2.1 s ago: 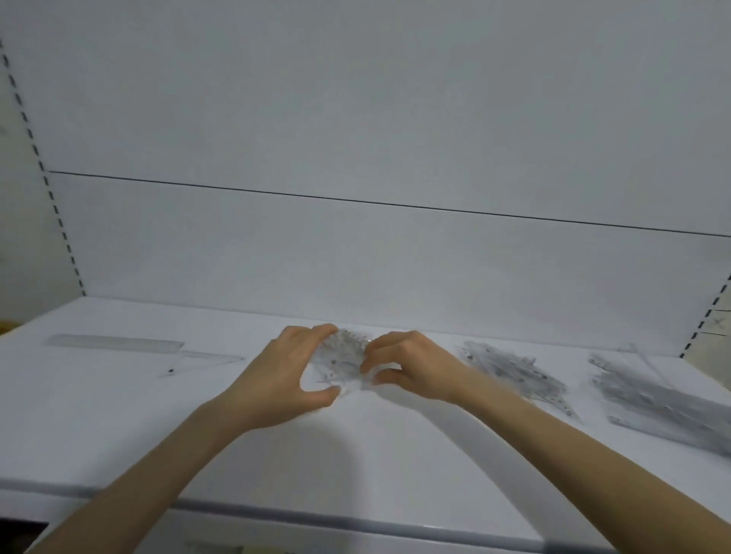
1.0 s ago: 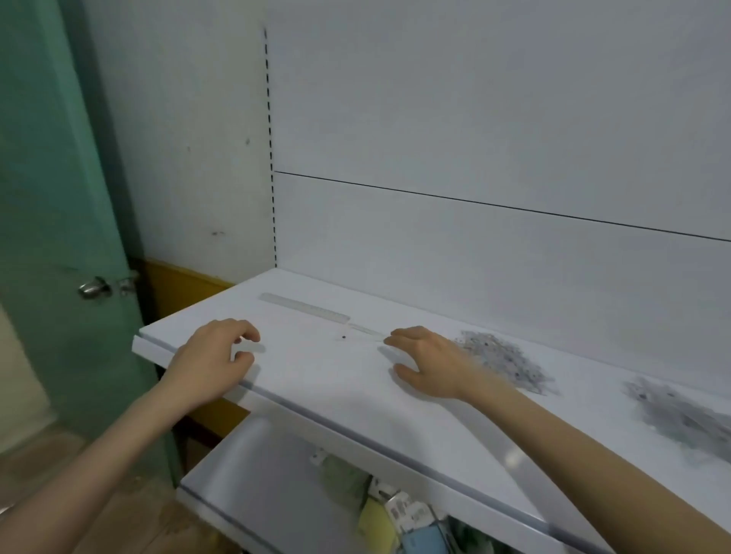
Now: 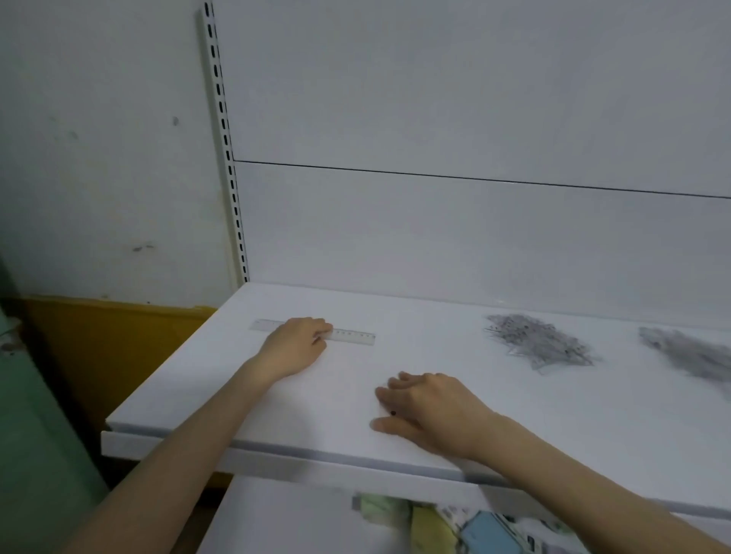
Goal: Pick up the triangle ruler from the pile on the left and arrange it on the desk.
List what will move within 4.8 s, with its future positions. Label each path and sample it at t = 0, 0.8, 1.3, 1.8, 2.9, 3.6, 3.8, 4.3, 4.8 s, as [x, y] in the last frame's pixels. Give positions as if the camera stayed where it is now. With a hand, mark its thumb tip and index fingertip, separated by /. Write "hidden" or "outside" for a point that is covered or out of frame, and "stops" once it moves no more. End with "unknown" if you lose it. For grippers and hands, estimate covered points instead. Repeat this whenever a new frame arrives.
clear straight ruler: [314, 331] [371, 459] [462, 421] hidden [657, 354] outside outside hidden hidden
clear triangle ruler: [392, 409] [456, 473] [530, 465] [605, 458] [684, 352] hidden hidden hidden hidden
left hand: [320, 335]/[330, 322] [396, 500]/[387, 439] [420, 443]/[412, 444] [562, 396]/[546, 391] [630, 374]/[622, 353] outside outside outside outside
right hand: [375, 425]/[397, 412] [493, 483]/[464, 472] [604, 479]/[539, 422] [635, 484]/[619, 394] [726, 362]/[721, 340] outside outside outside outside

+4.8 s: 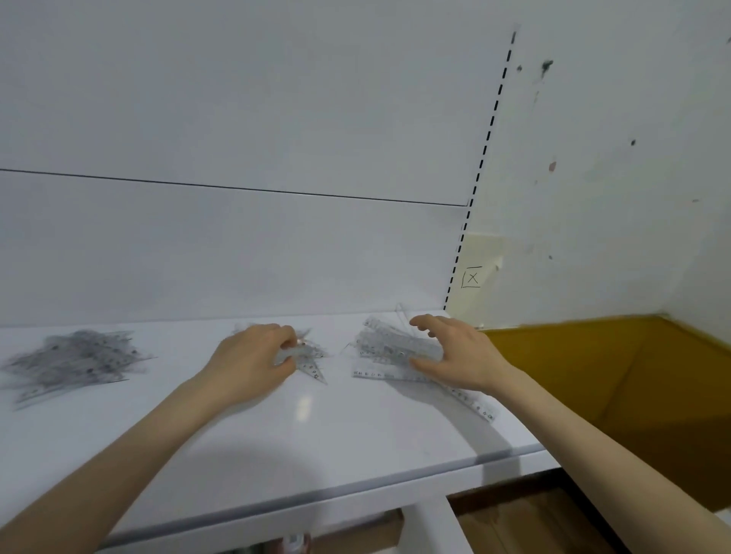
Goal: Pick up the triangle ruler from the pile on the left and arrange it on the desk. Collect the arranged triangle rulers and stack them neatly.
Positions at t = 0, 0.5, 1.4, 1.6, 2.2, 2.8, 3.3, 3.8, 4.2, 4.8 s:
stack of clear triangle rulers: hidden hidden hidden hidden hidden [28, 311] [7, 335] outside outside outside
left hand: [294, 345]/[294, 337] [126, 366]/[121, 363] outside outside outside/[35, 335] outside/[18, 331] outside/[9, 325] outside/[10, 312] outside outside/[33, 323]
right hand: [409, 355]/[408, 318] [271, 354]/[281, 324] [32, 390]/[85, 336] [54, 381]/[84, 345] [73, 376]/[80, 340] [21, 351]/[28, 349] [52, 322]/[44, 317] [75, 365]/[106, 341] [108, 336]/[99, 327] outside

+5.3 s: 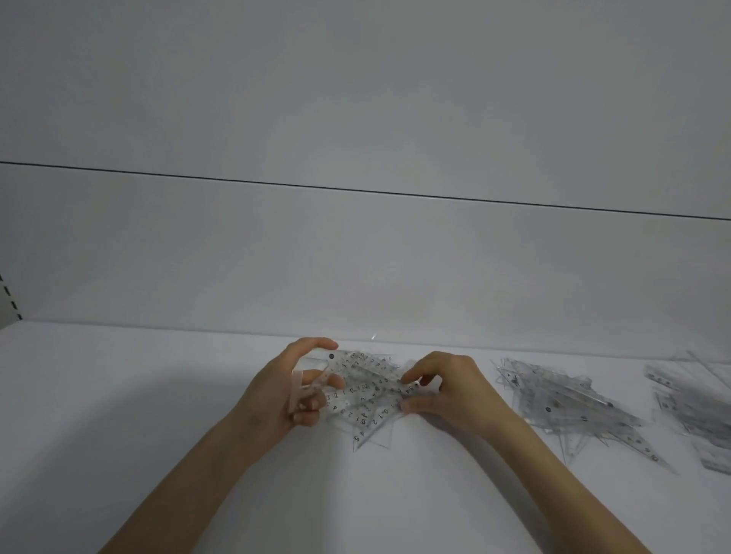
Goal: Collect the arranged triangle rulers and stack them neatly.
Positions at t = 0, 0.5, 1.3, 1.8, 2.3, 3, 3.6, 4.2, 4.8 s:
stack of clear triangle rulers: [312, 375] [306, 368] [340, 376] [327, 376] [309, 366] [306, 363] [309, 348] [303, 364] [328, 379]
left hand: [324, 349]/[343, 349] [313, 342]/[333, 340] [326, 343]/[365, 355] [322, 337]/[348, 356] [304, 334]/[336, 337] [295, 328]/[332, 328] [299, 314]/[333, 323] [311, 335]/[317, 336] [318, 335]/[363, 358]
right hand: [396, 406]/[398, 379] [383, 418]/[384, 379] [401, 376]/[397, 359] [388, 366]/[378, 339] [374, 393]/[379, 364] [404, 364]/[394, 366] [306, 384]/[297, 415] [391, 399]/[401, 373] [344, 344]/[344, 338]

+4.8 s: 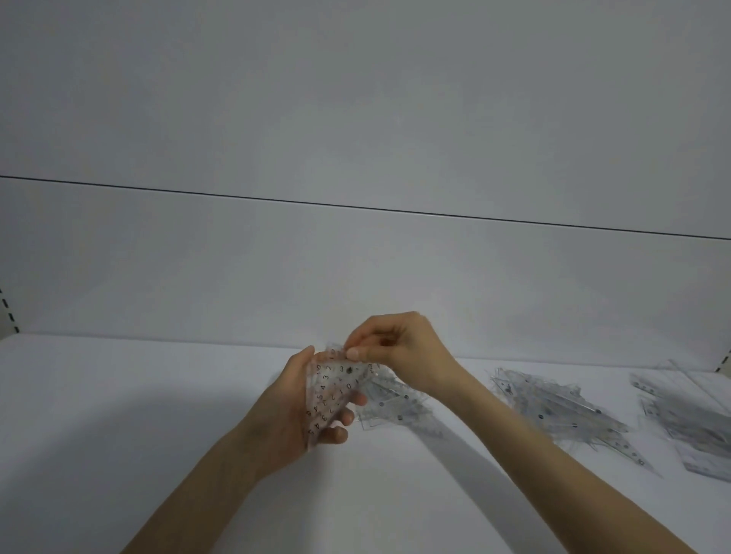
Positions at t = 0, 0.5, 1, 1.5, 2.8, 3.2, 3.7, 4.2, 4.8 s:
stack of clear triangle rulers: [331, 388] [320, 381] [314, 378] [324, 384] [347, 407] [354, 406] [360, 408] [331, 381] [300, 376]
left hand: [321, 346]/[365, 367] [302, 338]/[338, 356] [304, 338]/[335, 354] [315, 341]/[350, 355] [365, 411]/[381, 391] [345, 354]/[396, 370] [356, 365]/[395, 386] [325, 344]/[348, 356] [299, 345]/[315, 349]
right hand: [347, 354]/[347, 348] [376, 331]/[374, 325] [410, 395]/[410, 383] [407, 366]/[406, 368] [377, 411]/[381, 394] [378, 418]/[388, 404] [393, 419]/[397, 407] [392, 382]/[384, 355] [413, 382]/[420, 378]

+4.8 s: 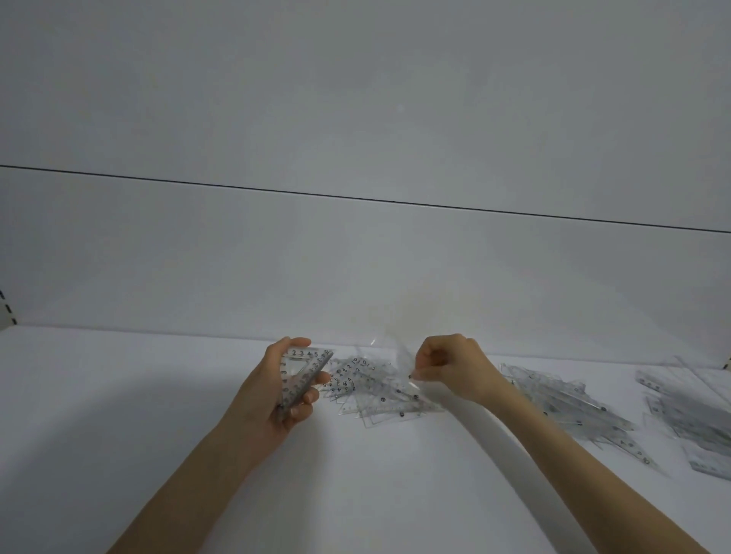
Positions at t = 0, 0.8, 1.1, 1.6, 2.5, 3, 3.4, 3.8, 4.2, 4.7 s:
stack of clear triangle rulers: [299, 371] [334, 391] [330, 391] [309, 369] [334, 390] [341, 396] [342, 396] [334, 381] [332, 382] [353, 402]
left hand: [299, 341]/[315, 344] [334, 348]/[367, 363] [328, 343]/[365, 364] [288, 332]/[318, 345] [334, 350]/[372, 374] [343, 352]/[383, 389] [338, 350]/[372, 374] [335, 348]/[360, 344] [316, 337]/[356, 355] [342, 353]/[382, 378]
right hand: [415, 378]/[422, 374] [378, 377]/[374, 377] [379, 385]/[360, 382] [392, 413]/[401, 381] [364, 365]/[347, 323] [361, 365]/[361, 357] [370, 350]/[373, 351] [343, 386]/[352, 404] [366, 376]/[338, 355] [368, 405]/[372, 391]

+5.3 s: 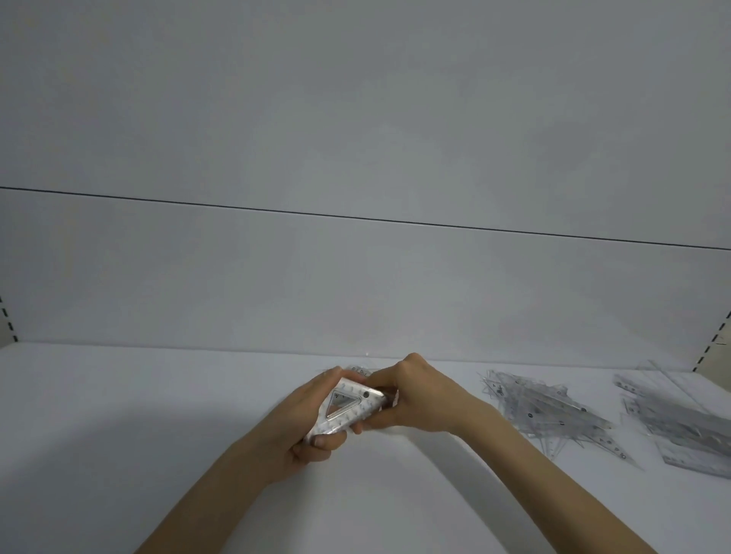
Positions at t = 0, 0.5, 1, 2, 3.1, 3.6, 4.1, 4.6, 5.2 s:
stack of clear triangle rulers: [346, 406] [338, 400] [322, 390] [332, 396] [335, 398] [340, 400] [315, 384] [325, 385] [338, 396]
clear triangle ruler: hidden hidden hidden hidden hidden hidden [391, 375] [371, 358] hidden
left hand: [343, 369]/[370, 386] [338, 372]/[358, 389] [319, 361]/[336, 386] [330, 360]/[359, 378] [328, 353]/[359, 379] [332, 362]/[355, 384] [303, 350]/[323, 366] [315, 351]/[339, 369] [333, 356]/[366, 387]
right hand: [349, 422]/[361, 399] [370, 396]/[368, 369] [393, 407]/[390, 386] [375, 394]/[363, 389] [365, 398]/[371, 374] [374, 396]/[399, 399] [408, 381]/[407, 389] [396, 369]/[386, 367] [370, 397]/[361, 373]

